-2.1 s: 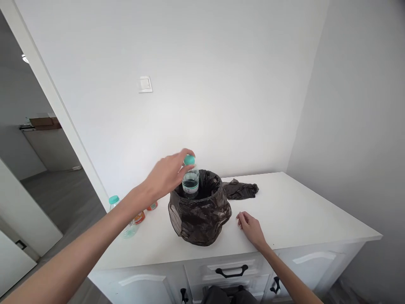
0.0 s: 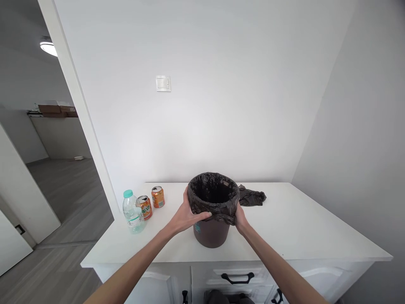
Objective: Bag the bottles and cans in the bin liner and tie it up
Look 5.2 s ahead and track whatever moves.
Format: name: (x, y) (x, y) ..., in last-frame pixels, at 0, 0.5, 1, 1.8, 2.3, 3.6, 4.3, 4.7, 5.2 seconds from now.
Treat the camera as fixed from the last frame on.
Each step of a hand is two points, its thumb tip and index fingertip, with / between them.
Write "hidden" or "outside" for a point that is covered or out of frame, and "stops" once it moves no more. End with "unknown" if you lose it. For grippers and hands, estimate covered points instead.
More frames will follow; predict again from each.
clear plastic bottle with teal cap: (134, 212) (134, 216) (166, 211) (221, 202) stops
orange soda can: (144, 208) (144, 208) (144, 208) (144, 208) (147, 220) (204, 191) stops
orange soda can: (158, 197) (158, 197) (158, 197) (158, 197) (158, 197) (159, 196) (209, 182) (201, 201) (201, 201)
black bin liner: (213, 199) (213, 201) (213, 201) (213, 201) (213, 201) (213, 201) (213, 201) (213, 201) (205, 215)
left hand: (209, 214)/(188, 183) (136, 196)/(133, 191) unknown
right hand: (236, 194)/(224, 192) (246, 220)/(243, 222) (245, 219)/(241, 222) (245, 219)/(242, 222) (243, 220)/(240, 223) (240, 218)/(238, 222) (241, 220)/(239, 224) (240, 210)/(235, 215) (232, 192)/(231, 191)

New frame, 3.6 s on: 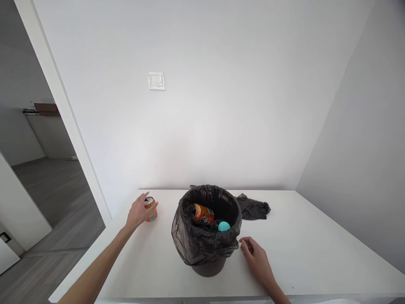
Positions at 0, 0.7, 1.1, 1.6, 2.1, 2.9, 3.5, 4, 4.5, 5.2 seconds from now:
orange soda can: (150, 209) (206, 202) (196, 225) (196, 225) (196, 225) (196, 225) (196, 225) (196, 225) hidden hidden
black bin liner: (206, 231) (206, 231) (206, 231) (200, 253) (195, 244) (196, 238) (196, 247) (196, 247) (199, 226) (200, 212)
left hand: (156, 202)/(150, 195) (203, 195)/(196, 180) (188, 230)/(192, 219) (180, 257)/(182, 245) unknown
right hand: (242, 240)/(240, 244) (244, 244)/(241, 247) (243, 234)/(237, 238) (234, 221)/(233, 216) (234, 198)/(239, 185) (234, 198)/(239, 186) (306, 251)/(292, 233) (226, 226)/(222, 209) (228, 166)/(226, 181) (229, 163)/(225, 174)

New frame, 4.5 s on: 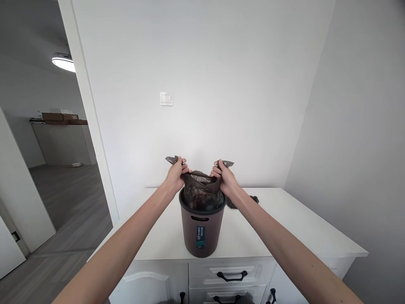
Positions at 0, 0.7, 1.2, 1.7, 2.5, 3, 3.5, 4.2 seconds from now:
black bin liner: (202, 192) (203, 187) (206, 183) (214, 169) (297, 210) (261, 216) (230, 216) (231, 227)
left hand: (185, 157)/(183, 161) (183, 163)/(177, 160) (189, 158)/(190, 164) (185, 128)/(194, 133) (254, 157)/(256, 170) (240, 186)/(241, 200) (207, 178)/(207, 183) (222, 184)/(221, 194)
right hand: (220, 155)/(219, 165) (221, 157)/(219, 163) (226, 144)/(223, 149) (252, 107)/(246, 119) (291, 138)/(300, 146) (245, 170)/(258, 178) (235, 165)/(235, 173) unknown

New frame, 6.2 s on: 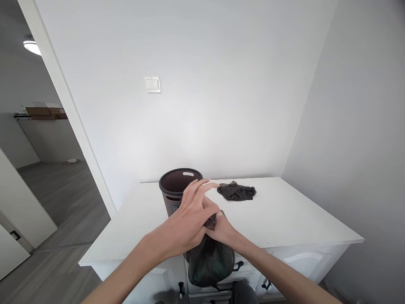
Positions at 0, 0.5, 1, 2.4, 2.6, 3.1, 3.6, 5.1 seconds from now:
black bin liner: (209, 256) (216, 256) (206, 261) (206, 263) (210, 272) outside (273, 228) (269, 211)
left hand: (208, 220)/(221, 220) (213, 227)/(201, 198) (208, 217)/(205, 223) (183, 215)/(186, 218) (183, 221)/(186, 225) (206, 248)/(212, 252) (163, 237)/(164, 237) (168, 229)/(166, 237)
right hand: (191, 210)/(191, 212) (198, 192)/(199, 215) (209, 213)/(213, 226) (238, 240)/(236, 240) (251, 249)/(252, 254) (214, 267)/(212, 273) (302, 221)/(303, 226) (244, 235)/(253, 223)

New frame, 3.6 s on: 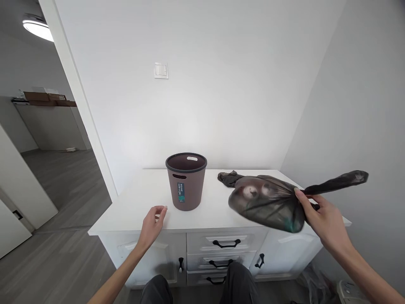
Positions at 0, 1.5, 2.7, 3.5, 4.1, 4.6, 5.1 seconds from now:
black bin liner: (269, 203) (261, 192) stops
black bin liner: (229, 178) (229, 178) (229, 178) (219, 206) (227, 214) (231, 224) (219, 219)
left hand: (168, 208)/(167, 210) (171, 205)/(169, 213) (173, 205)/(170, 212) (176, 209)/(174, 219) (211, 189)/(211, 201) (188, 187)/(190, 182) (215, 218)/(202, 190)
right hand: (296, 191)/(296, 199) (242, 210)/(250, 201) (223, 190)/(227, 190) (231, 211)/(228, 211) (260, 199)/(256, 213) (259, 198)/(257, 221) (240, 192)/(224, 191)

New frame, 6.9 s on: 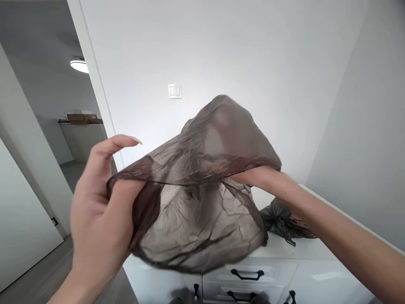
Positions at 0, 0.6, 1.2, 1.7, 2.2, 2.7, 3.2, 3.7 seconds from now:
black bin liner: (199, 186) (203, 179) (202, 180) (199, 184) (200, 187) (200, 193) (197, 194) (216, 191)
brown plastic waste bin: (209, 196) (209, 196) (209, 196) (209, 196) (209, 196) (209, 196) (196, 206) (217, 205)
left hand: (140, 177)/(137, 150) (177, 161)/(179, 160) (189, 172)/(197, 173) (187, 182)/(184, 170) (182, 206)/(178, 193) (175, 221)/(174, 207) (170, 223)/(168, 214) (171, 223)/(169, 215)

